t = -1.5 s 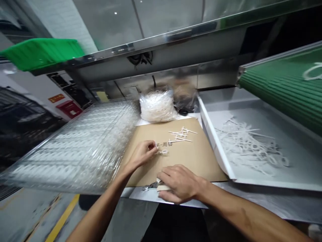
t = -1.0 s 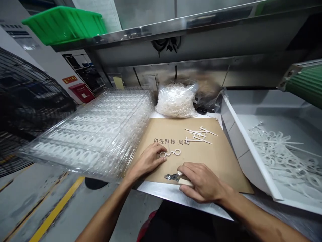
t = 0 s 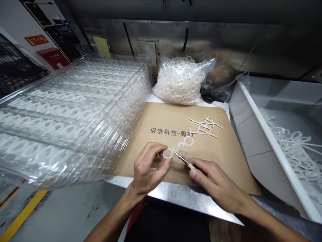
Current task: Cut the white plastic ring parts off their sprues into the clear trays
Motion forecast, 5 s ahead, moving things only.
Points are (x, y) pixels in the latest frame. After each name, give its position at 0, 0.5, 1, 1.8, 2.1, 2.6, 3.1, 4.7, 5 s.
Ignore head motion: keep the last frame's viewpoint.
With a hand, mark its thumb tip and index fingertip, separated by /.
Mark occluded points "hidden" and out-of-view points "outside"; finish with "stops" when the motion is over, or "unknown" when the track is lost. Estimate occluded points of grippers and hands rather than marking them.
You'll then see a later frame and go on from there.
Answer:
side cutters with cream handles: (187, 164) (187, 164) (187, 164) (187, 164) (188, 164) (187, 159) (192, 155) hidden (194, 155)
white plastic sprue: (179, 146) (181, 148) (184, 150) (185, 150) (186, 150) (233, 147) stops
white plastic ring: (168, 153) (169, 155) (170, 155) (171, 155) (170, 155) (171, 154) (181, 167) hidden hidden
white plastic ring: (189, 141) (191, 142) (192, 143) (194, 144) (194, 143) (233, 156) stops
left hand: (168, 156)/(168, 149) (169, 158)/(169, 150) (169, 159)/(169, 150) (171, 160)/(171, 151) (171, 160)/(171, 151) (171, 159)/(172, 151) (179, 169)/(184, 162) (80, 93)/(97, 93) (88, 81)/(103, 79)
right hand: (188, 169)/(189, 178) (188, 169)/(189, 178) (188, 168)/(191, 180) (188, 169)/(193, 180) (188, 168)/(192, 179) (189, 162)/(195, 176) (183, 161)/(184, 159) unknown

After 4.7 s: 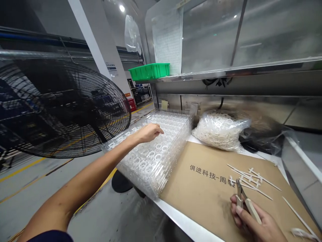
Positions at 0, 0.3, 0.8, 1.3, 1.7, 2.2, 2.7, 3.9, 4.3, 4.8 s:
side cutters with cream handles: hidden (238, 206) (219, 230) (220, 236) (223, 225) (237, 202) (234, 205) (232, 205) (232, 203) (237, 204)
white plastic sprue: (298, 218) (298, 218) (298, 218) (242, 172) (214, 182) (223, 179) (227, 185) (236, 197) (266, 212) (266, 212)
white plastic ring: (299, 233) (299, 233) (299, 233) (238, 200) (207, 184) (212, 180) (216, 186) (219, 190) (217, 189) (213, 183)
left hand: (158, 134)/(164, 134) (166, 129)/(171, 128) (290, 219)/(285, 212) (246, 191)/(242, 188) (209, 188)/(209, 181) (213, 183)/(213, 178) (216, 191)/(217, 182) (218, 195)/(219, 187) (216, 193)/(217, 185) (212, 187)/(214, 181)

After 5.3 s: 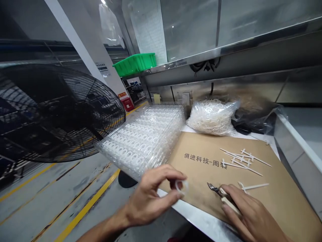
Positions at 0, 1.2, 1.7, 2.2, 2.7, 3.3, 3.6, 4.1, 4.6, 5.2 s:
side cutters with cream handles: (221, 194) (217, 188) (230, 183) (225, 183) (227, 183) (233, 176) (233, 176) (233, 176) (232, 178) hidden
left hand: (180, 190)/(186, 178) (212, 142)/(215, 139) (185, 121)/(187, 119) (153, 129)/(159, 128) (196, 217)/(205, 208) (200, 188)/(204, 181) (200, 188)/(203, 179) (197, 185)/(202, 180) (196, 185)/(200, 182) (277, 197)/(298, 196)
right hand: (226, 205)/(220, 190) (222, 199)/(226, 193) (232, 189)/(237, 189) (228, 190)/(229, 183) (229, 193)/(226, 182) (236, 189)/(234, 174) unknown

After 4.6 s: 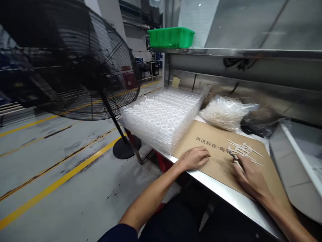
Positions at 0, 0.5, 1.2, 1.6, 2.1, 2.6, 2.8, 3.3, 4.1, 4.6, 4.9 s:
side cutters with cream handles: (236, 159) hidden hidden (236, 159) (230, 162) (230, 160) (233, 160) (234, 165) (232, 166) stops
white plastic sprue: hidden hidden hidden outside (225, 147) (214, 148) (215, 146) (229, 149) (231, 153) stops
white plastic ring: hidden hidden hidden hidden (212, 148) (206, 154) (207, 151) (217, 154) (218, 156) stops
white plastic ring: hidden hidden hidden hidden (229, 146) (217, 143) (219, 143) (237, 146) (238, 151) (238, 153) (240, 154)
left hand: (207, 159)/(210, 158) (278, 169)/(291, 170) outside outside (213, 151)/(213, 153) (210, 155)/(206, 151) (209, 152)/(207, 151) (218, 156)/(219, 149) (218, 160)/(220, 152) stops

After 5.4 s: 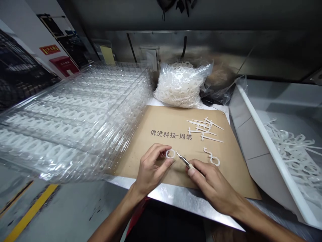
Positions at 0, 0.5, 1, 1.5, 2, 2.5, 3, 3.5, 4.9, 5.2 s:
side cutters with cream handles: (187, 163) (183, 203) (175, 204) (195, 190) (199, 150) (199, 152) (200, 152) (199, 152) (199, 150) (197, 149)
white plastic sprue: (208, 152) (208, 152) (229, 154) (210, 145) (204, 132) (204, 135) (204, 139) (204, 139) (201, 139) (226, 140)
white plastic ring: (171, 154) (168, 151) (166, 148) stops
white plastic ring: (215, 161) (215, 161) (227, 167) (209, 147) (195, 132) (197, 134) (198, 136) (197, 135) (196, 137) (194, 135)
left hand: (172, 157)/(172, 150) (182, 156)/(183, 147) (211, 165)/(210, 164) (197, 148)/(198, 145) (184, 139)/(185, 133) (184, 141)/(186, 134) (185, 142)/(187, 135) (185, 143)/(188, 135) (187, 142)/(189, 136) (185, 139)/(186, 133)
right hand: (189, 167)/(195, 179) (188, 226)/(183, 192) (181, 239)/(175, 186) (204, 211)/(194, 185) (201, 155)/(196, 162) (201, 156)/(195, 163) (203, 155)/(197, 166) (202, 156)/(193, 162) (202, 154)/(196, 166) (199, 152)/(196, 164)

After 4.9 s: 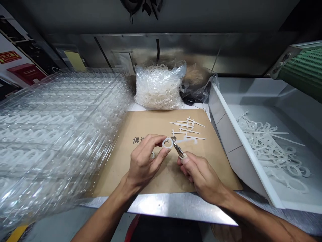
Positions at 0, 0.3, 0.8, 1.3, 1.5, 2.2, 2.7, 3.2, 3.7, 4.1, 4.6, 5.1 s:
side cutters with cream handles: (181, 153) (178, 152) (178, 154) (177, 154) (176, 156) (179, 151) (179, 151) (178, 151) (177, 154) (176, 156) (175, 157) (168, 163)
white plastic sprue: (185, 140) (207, 136) stops
white plastic ring: (152, 155) (152, 155) (152, 155) (152, 155) (152, 155) (150, 155) (148, 153) (146, 152) hidden hidden hidden hidden
white plastic ring: (168, 143) (165, 140) (136, 202) hidden hidden hidden hidden hidden hidden hidden hidden hidden
left hand: (167, 147)/(167, 140) (165, 144)/(165, 138) (136, 205)/(141, 189) (22, 120)/(46, 115) (71, 113)/(85, 110) (152, 162)/(153, 153) (143, 149)/(144, 153) (148, 154)/(148, 153) (40, 140)/(55, 131) (89, 104)/(94, 103) (82, 101)/(89, 100) (223, 116)/(218, 112)
right hand: (183, 157)/(180, 169) (181, 155)/(179, 167) (177, 163)/(176, 168) (177, 162)/(177, 167) (177, 162)/(174, 166) (181, 158)/(177, 162) (180, 158)/(176, 162) (180, 159)/(177, 164) (177, 162)/(174, 161) (178, 165)/(174, 161) (177, 165)/(173, 163) (170, 175)/(172, 162)

